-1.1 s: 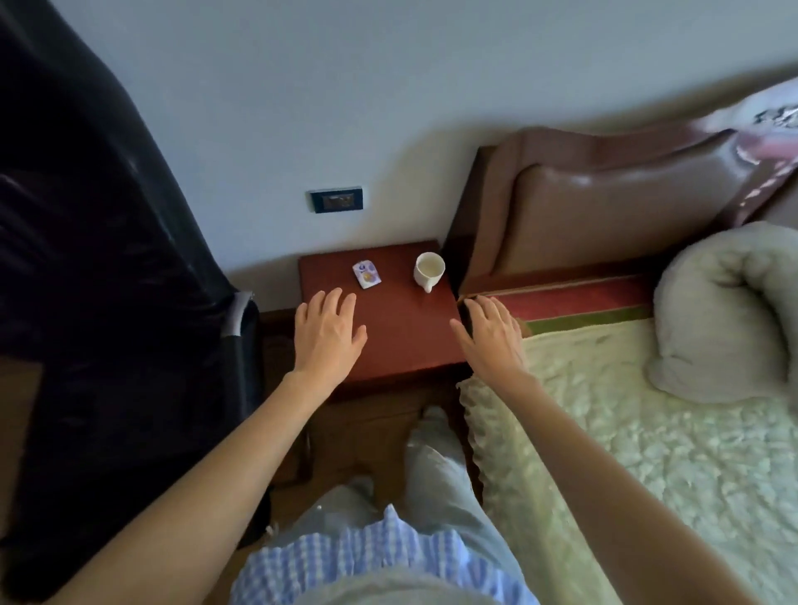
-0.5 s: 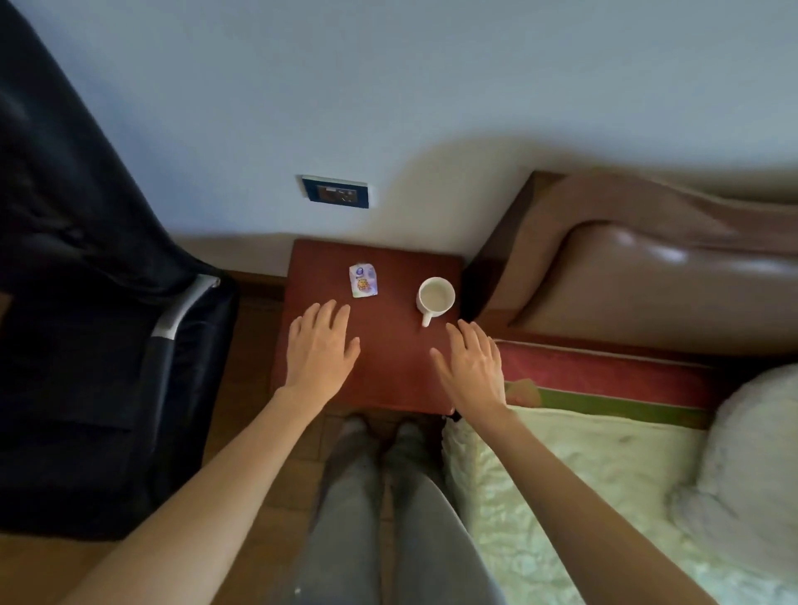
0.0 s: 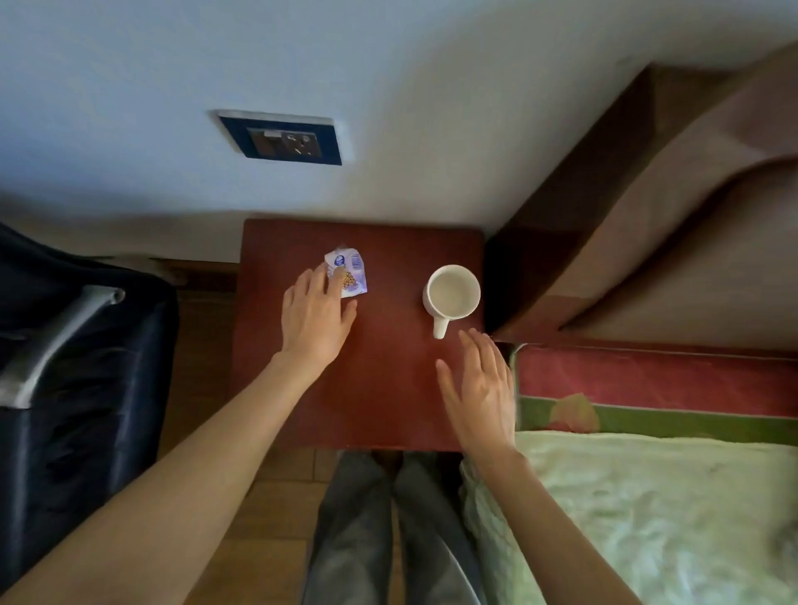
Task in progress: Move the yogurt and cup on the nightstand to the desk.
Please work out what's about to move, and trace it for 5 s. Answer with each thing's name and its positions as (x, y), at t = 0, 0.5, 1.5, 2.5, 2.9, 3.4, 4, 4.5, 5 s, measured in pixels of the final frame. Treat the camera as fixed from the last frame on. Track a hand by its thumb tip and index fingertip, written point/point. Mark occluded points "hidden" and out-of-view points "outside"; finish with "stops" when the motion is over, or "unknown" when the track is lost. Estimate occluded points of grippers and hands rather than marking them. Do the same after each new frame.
small purple and white yogurt container: (348, 272) (356, 276) (346, 316) outside hidden hidden hidden hidden hidden
white ceramic mug: (451, 294) (451, 294) (441, 287) (305, 596) outside hidden hidden hidden hidden
left hand: (349, 307)/(336, 275) (359, 295)/(350, 257) (338, 318)/(342, 290) outside unknown
right hand: (444, 360)/(463, 337) (429, 348)/(452, 333) (457, 293)/(460, 302) outside outside unknown

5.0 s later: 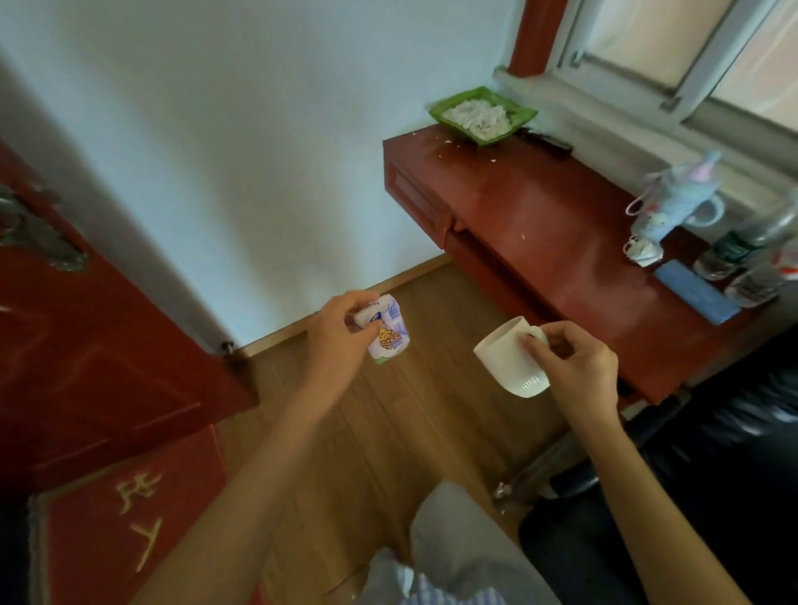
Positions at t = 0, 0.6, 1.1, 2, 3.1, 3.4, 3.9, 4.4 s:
small purple and white yogurt container: (385, 328) (473, 192) (497, 172) (535, 154) stops
white ceramic mug: (512, 357) (552, 208) (559, 181) (569, 150) (583, 150) (596, 154) (612, 157) (607, 169)
left hand: (382, 323)/(377, 297) (471, 183)/(471, 168) (494, 165)/(500, 152) (534, 147)/(546, 144) (517, 199)/(523, 189) stops
right hand: (525, 337)/(530, 337) (561, 204)/(565, 203) (568, 185)/(571, 184) (575, 167)/(576, 161) (592, 160)/(591, 161) (609, 156)/(607, 163) (617, 164)/(610, 174) (587, 189)/(588, 193)

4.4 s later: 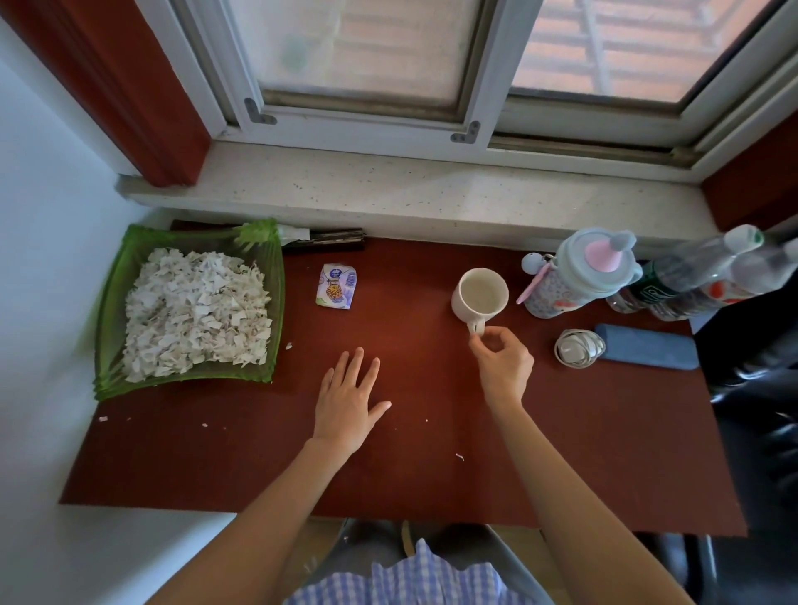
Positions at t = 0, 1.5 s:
white ceramic mug: (480, 297) (478, 280)
right hand: (472, 333)/(477, 335) (494, 392)/(502, 371)

